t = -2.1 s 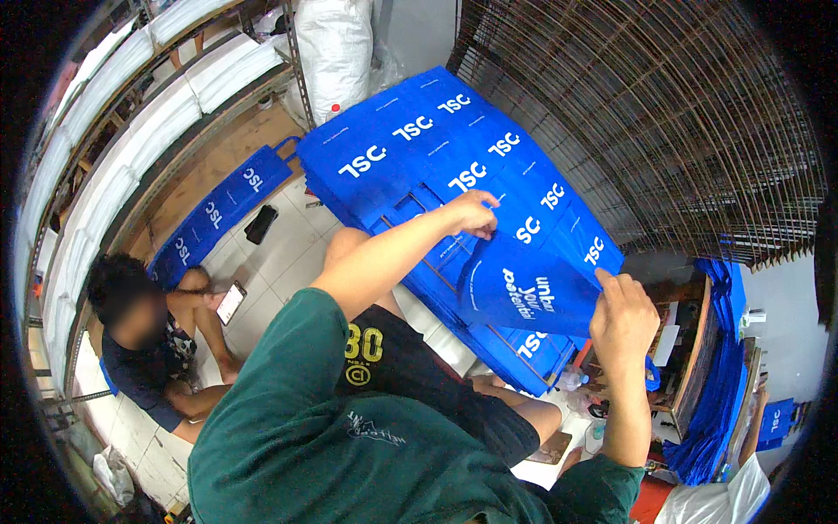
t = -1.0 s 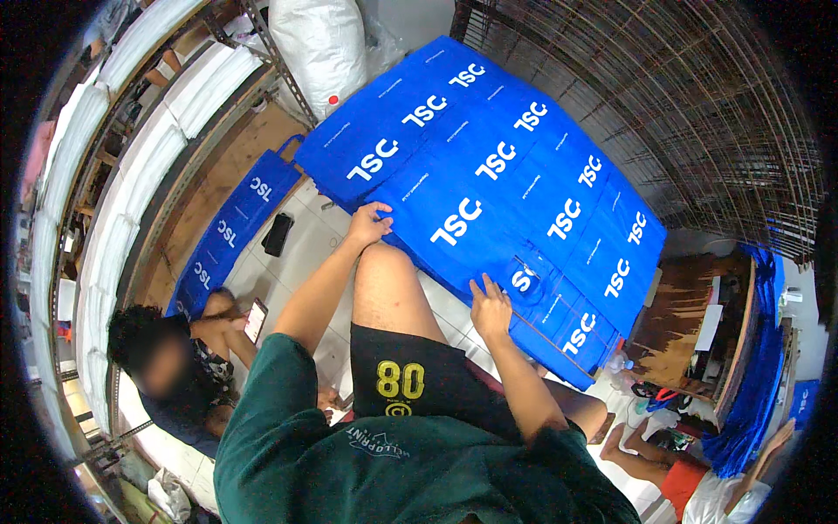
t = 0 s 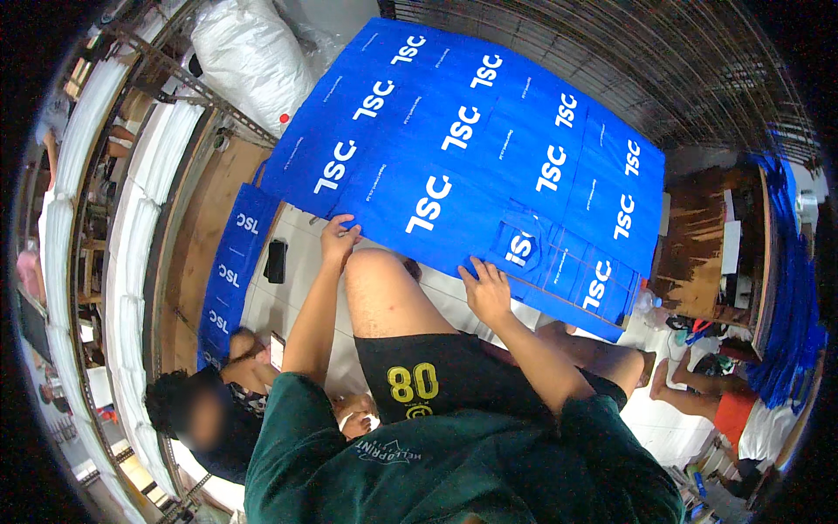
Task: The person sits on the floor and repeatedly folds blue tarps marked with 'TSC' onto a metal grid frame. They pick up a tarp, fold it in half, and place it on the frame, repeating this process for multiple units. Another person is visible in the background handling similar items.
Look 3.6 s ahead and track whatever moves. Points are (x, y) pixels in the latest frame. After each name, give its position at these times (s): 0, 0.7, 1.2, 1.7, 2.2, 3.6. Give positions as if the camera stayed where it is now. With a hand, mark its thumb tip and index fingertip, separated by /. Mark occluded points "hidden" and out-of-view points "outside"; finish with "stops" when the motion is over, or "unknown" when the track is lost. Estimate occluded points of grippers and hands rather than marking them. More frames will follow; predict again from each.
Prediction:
blue tote bag with white logo: hidden hidden (804, 299) (806, 304) (736, 340) (520, 246)
left hand: (360, 227)/(353, 216) (335, 232)/(317, 231) (321, 226)/(309, 238) (475, 261)/(467, 261) (581, 340)/(609, 376) (433, 254)/(428, 240)
right hand: (471, 285)/(464, 269) (605, 291)/(616, 279) (794, 345)/(789, 350) (801, 349)/(807, 348) (751, 398)/(771, 370) (553, 294)/(565, 280)

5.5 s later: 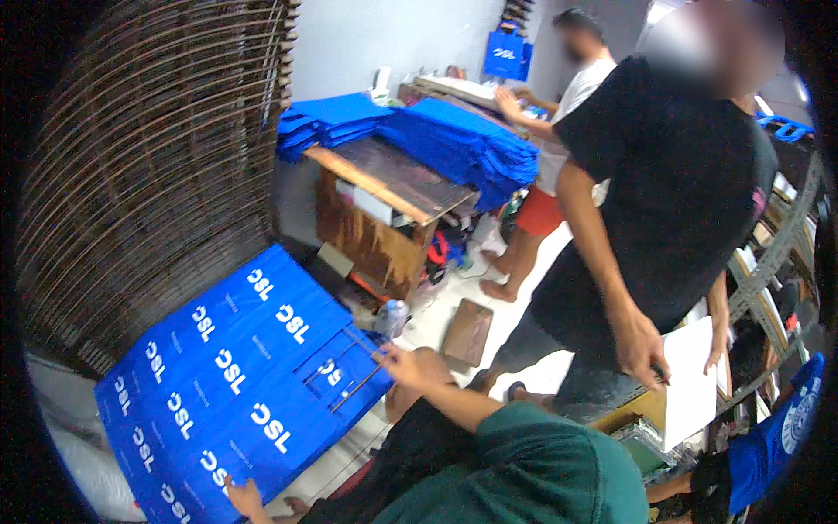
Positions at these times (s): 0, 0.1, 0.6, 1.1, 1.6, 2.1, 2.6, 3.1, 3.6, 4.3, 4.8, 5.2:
blue tote bag with white logo: hidden hidden hidden (458, 115) (435, 140) (342, 365) (331, 349) (339, 374) stops
metal wire grid rack: hidden hidden hidden hidden hidden hidden hidden hidden hidden hidden (163, 263) (138, 227)
left hand: (251, 481)/(230, 473) (251, 485)/(230, 478) (271, 489)/(250, 480) (293, 491)/(273, 484) (343, 453)/(327, 444) (292, 449)/(309, 432) (302, 430)/(276, 420) (317, 433)/(309, 428) (317, 435)/(309, 429) (317, 436)/(309, 431) (328, 436)/(307, 430) (369, 468)/(349, 462)
right hand: (386, 359)/(387, 348) (397, 330)/(398, 322) (465, 194)/(467, 190) (528, 137)/(493, 143) (479, 146)/(473, 140) (401, 299)/(397, 294) (401, 325)/(399, 318) (398, 352)/(401, 341) (402, 354)/(402, 346) (402, 355)/(402, 349) (387, 328)/(391, 311) (230, 157)/(223, 123)

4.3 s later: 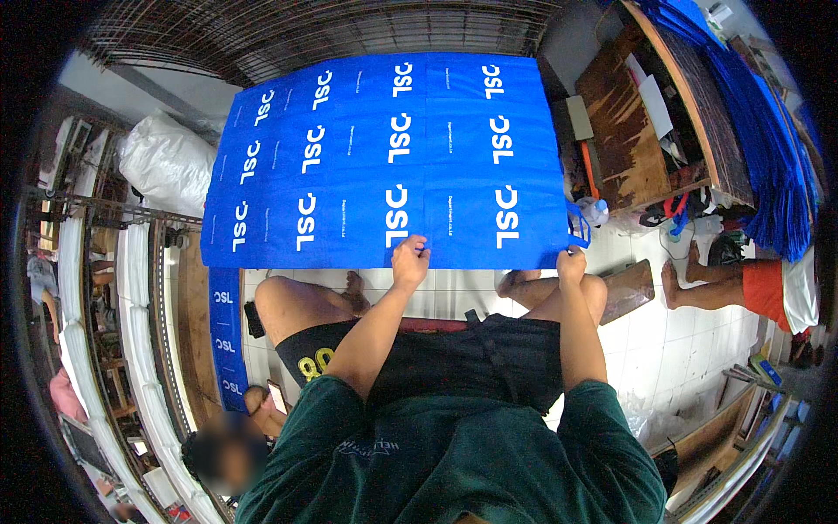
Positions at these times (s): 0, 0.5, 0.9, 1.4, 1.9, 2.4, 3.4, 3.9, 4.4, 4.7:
metal wire grid rack: hidden (376, 1) outside (343, 66) (362, 163) (365, 163) (370, 160) (384, 152) (377, 163) (377, 163)
left hand: (426, 252)/(424, 242) (436, 266)/(422, 244) (440, 324)/(430, 302) (439, 310)/(430, 286) (447, 313)/(439, 288) (450, 319)/(441, 291) (423, 307)/(414, 287) (413, 307)/(406, 289) (405, 297)/(399, 282) (404, 297)/(397, 282)
right hand: (565, 253)/(569, 247) (580, 222)/(598, 211) outside (522, 21)/(529, 14) (475, 254)/(484, 241) (527, 262)/(532, 248) (544, 259)/(553, 246) (546, 262)/(554, 249) (754, 181)/(753, 174) unknown

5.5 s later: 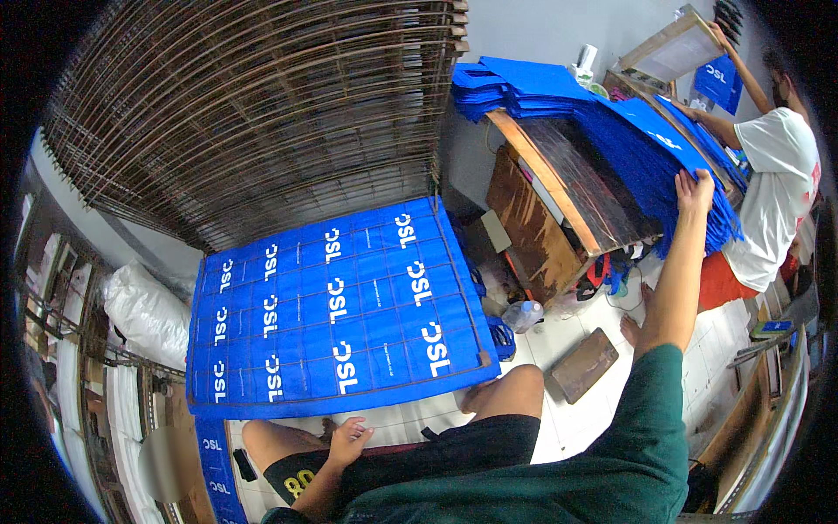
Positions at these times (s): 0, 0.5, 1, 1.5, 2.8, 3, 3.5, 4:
blue tote bag with white logo: (659, 139) (628, 131) (330, 361) (231, 306) (231, 273) (232, 273) (225, 271) (225, 271)
left hand: (373, 433)/(365, 421) (438, 416)/(436, 393) (327, 369)/(367, 366) (227, 295)/(228, 289) (234, 289)/(215, 293) (235, 287)/(215, 292) (230, 323)/(206, 317) (241, 421)/(218, 404)
right hand: (701, 169)/(694, 170) (700, 141)/(698, 130) (392, 322)/(416, 255) (335, 278)/(329, 284) (292, 250)/(294, 243) (291, 250)/(294, 241) (339, 273)/(346, 261) (419, 276)/(430, 261)

